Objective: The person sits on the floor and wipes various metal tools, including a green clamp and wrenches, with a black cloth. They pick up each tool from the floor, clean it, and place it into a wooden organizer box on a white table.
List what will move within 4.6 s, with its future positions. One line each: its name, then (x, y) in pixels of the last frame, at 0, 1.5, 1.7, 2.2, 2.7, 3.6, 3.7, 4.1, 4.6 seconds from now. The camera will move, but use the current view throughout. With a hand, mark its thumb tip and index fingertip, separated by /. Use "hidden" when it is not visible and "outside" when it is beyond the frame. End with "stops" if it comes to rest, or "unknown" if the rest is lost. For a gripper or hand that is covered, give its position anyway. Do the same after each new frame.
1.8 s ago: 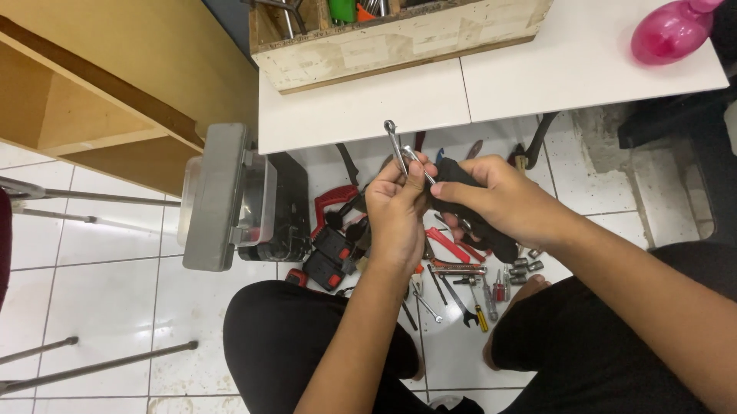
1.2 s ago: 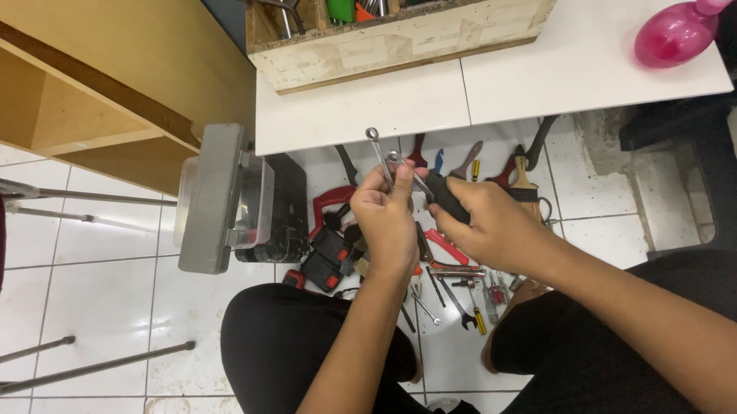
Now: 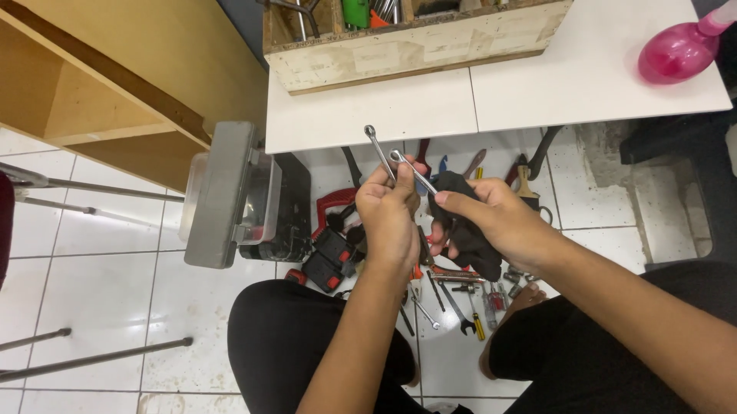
black cloth: (466, 224) (496, 167) (489, 172) (487, 181) (488, 173) (444, 200) (448, 200) (463, 224) (471, 188)
chrome ring wrench: (381, 154) (454, 180) (446, 169) (454, 177) (446, 175) (366, 153) (376, 153) (377, 153) (439, 191)
chrome ring wrench: (421, 178) (473, 164) (469, 157) (475, 166) (474, 156) (414, 188) (417, 186) (404, 208) (449, 176)
left hand: (408, 162)/(413, 160) (469, 189)/(472, 199) (459, 178)/(468, 190) (464, 184)/(476, 203) (467, 184)/(478, 191) (390, 163)/(397, 162) (396, 161)/(403, 160) (394, 156)/(410, 164) (444, 199)/(451, 216)
right hand: (433, 195)/(431, 216) (475, 134)/(470, 171) (485, 135)/(470, 165) (482, 142)/(464, 155) (477, 148)/(466, 172) (432, 208)/(437, 230) (432, 203)/(436, 226) (449, 204)/(444, 232) (457, 167)/(441, 172)

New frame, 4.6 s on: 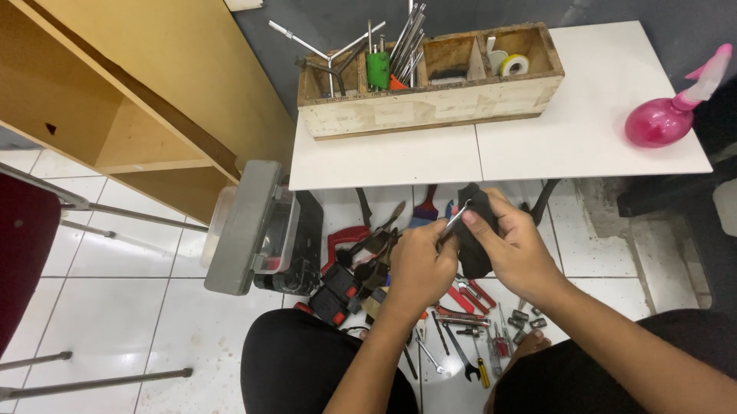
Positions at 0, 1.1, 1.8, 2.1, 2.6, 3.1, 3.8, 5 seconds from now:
black cloth: (476, 230) (490, 223) (479, 231) (450, 231) (476, 272) (458, 244) (471, 281) (457, 250)
chrome ring wrench: (447, 231) (445, 234) (414, 220) (402, 221) (406, 222) (399, 220) (377, 218) (404, 223)
chrome ring wrench: (456, 219) (476, 211) (458, 207) (430, 220) (438, 238) (429, 226) (416, 231) (425, 208)
left hand: (451, 239)/(457, 255) (470, 237)/(476, 243) (455, 214)/(447, 196) (431, 205)/(437, 208) (436, 207)/(446, 222) (429, 203)/(436, 213) (398, 197)/(408, 202) (431, 208)/(448, 207)
right hand: (464, 211)/(449, 215) (485, 194)/(470, 195) (467, 220)/(452, 231) (442, 236)/(440, 252) (442, 238)/(435, 253) (439, 241)/(435, 260) (429, 257)/(431, 276) (440, 253)/(441, 271)

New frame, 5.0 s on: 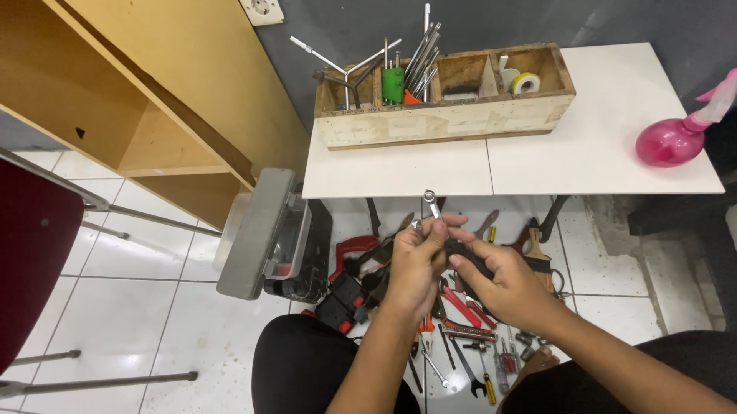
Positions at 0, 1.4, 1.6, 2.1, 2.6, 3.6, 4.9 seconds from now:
black cloth: (469, 260) (473, 270) (478, 272) (472, 260) (473, 264) (486, 220) (378, 80)
chrome ring wrench: (417, 232) (400, 235) (375, 231) (416, 235) (411, 235) (449, 250) hidden
chrome ring wrench: (438, 219) (424, 220) (395, 215) (425, 225) (416, 234) (444, 241) hidden
left hand: (444, 218)/(460, 218) (426, 209)/(440, 214) (386, 205)/(403, 211) (427, 214)/(440, 234) (431, 215)/(428, 252) (460, 256)/(435, 284) (417, 255)/(399, 222)
right hand: (453, 262)/(453, 281) (450, 265)/(445, 263) (460, 266)/(455, 275) (449, 260)/(444, 259) (453, 274)/(447, 260) (453, 234)/(462, 239) (360, 79)/(368, 78)

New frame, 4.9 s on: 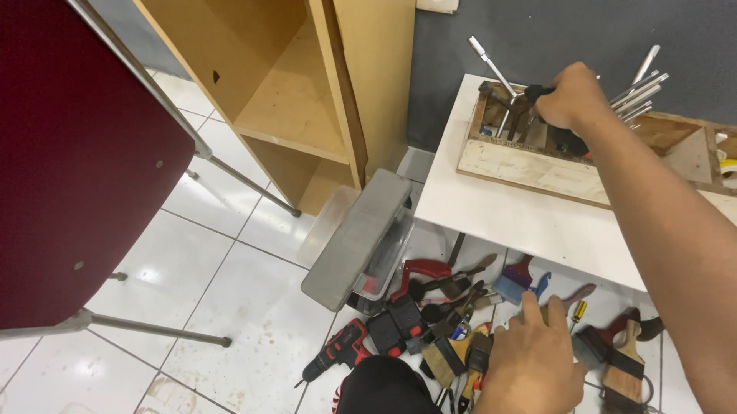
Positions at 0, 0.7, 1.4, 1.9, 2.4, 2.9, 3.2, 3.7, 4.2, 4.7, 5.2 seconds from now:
black cloth: (557, 121) (650, 172) (560, 384) (544, 395) (526, 401) (527, 394) outside outside (577, 391) (568, 385) (638, 348)
small silver combination wrench: outside outside outside outside outside outside outside outside (554, 375) (545, 364) (604, 318)
thin dark metal rod: outside outside outside outside (498, 383) (494, 347) (488, 341) (478, 337) (494, 396) (492, 404) outside
left hand: (586, 367)/(554, 306) (574, 377)/(549, 326) (511, 388)/(504, 385) (506, 410)/outside outside (497, 349)/(498, 365) (489, 340)/(493, 350) (490, 346)/(488, 355) (502, 392)/(499, 398) (503, 385)/(502, 395) (578, 311)/(589, 305)
right hand: (535, 112)/(545, 115) (619, 135)/(611, 136) (536, 369)/(538, 358) (529, 403)/(534, 389) (526, 413)/(525, 399) (518, 399)/(525, 390) outside outside (551, 378)/(566, 371) (534, 370)/(542, 369) (602, 328)/(603, 328)

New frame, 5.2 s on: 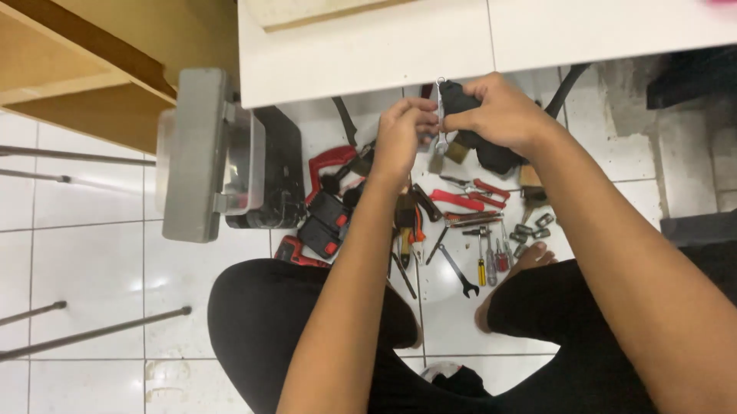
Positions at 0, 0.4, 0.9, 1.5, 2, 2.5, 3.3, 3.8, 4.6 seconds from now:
black cloth: (478, 129) (508, 152) (509, 102) (485, 116) (492, 129) (459, 157) (469, 160) (493, 142) (543, 108)
small silver combination wrench: (441, 115) (489, 95) (484, 92) (481, 92) (497, 104) (444, 127) (457, 135) (452, 121) (554, 94)
left hand: (427, 121)/(437, 111) (474, 135)/(474, 160) (452, 129)/(468, 158) (462, 128)/(466, 167) (434, 148)/(449, 122) (395, 85)/(419, 118) (445, 116)/(442, 122) (421, 102)/(423, 105) (485, 126)/(484, 130)
right hand: (443, 126)/(443, 126) (459, 121)/(471, 118) (510, 86)/(517, 65) (516, 98)/(495, 98) (463, 140)/(503, 96) (447, 193)/(462, 143) (461, 173)/(464, 157) (478, 159)/(484, 138) (514, 74)/(493, 89)

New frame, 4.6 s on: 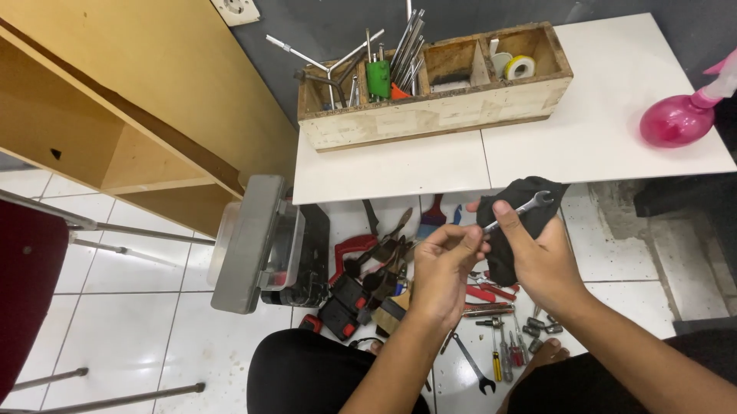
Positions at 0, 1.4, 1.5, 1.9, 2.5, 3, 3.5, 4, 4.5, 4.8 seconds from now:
black cloth: (514, 221) (463, 238) (464, 238) (488, 275) (468, 236) (465, 238) (469, 240) (468, 246) (480, 260) (470, 245)
small silver combination wrench: (514, 215) (441, 228) (442, 229) (445, 231) (445, 229) (435, 226) (436, 227) (437, 229) (436, 230) (462, 259)
left hand: (478, 229)/(477, 231) (424, 207)/(429, 206) (429, 210)/(434, 208) (416, 210)/(427, 205) (436, 211)/(438, 193) (420, 210)/(423, 195) (414, 207)/(416, 195) (418, 207)/(423, 196) (413, 203)/(418, 193) (458, 224)/(463, 211)
right hand: (491, 198)/(479, 205) (452, 242)/(442, 248) (452, 243)/(446, 252) (458, 238)/(445, 249) (452, 243)/(446, 246) (454, 250)/(444, 251) (459, 253)/(445, 243) (467, 261)/(448, 244) (466, 235)/(438, 241) (453, 243)/(445, 248)

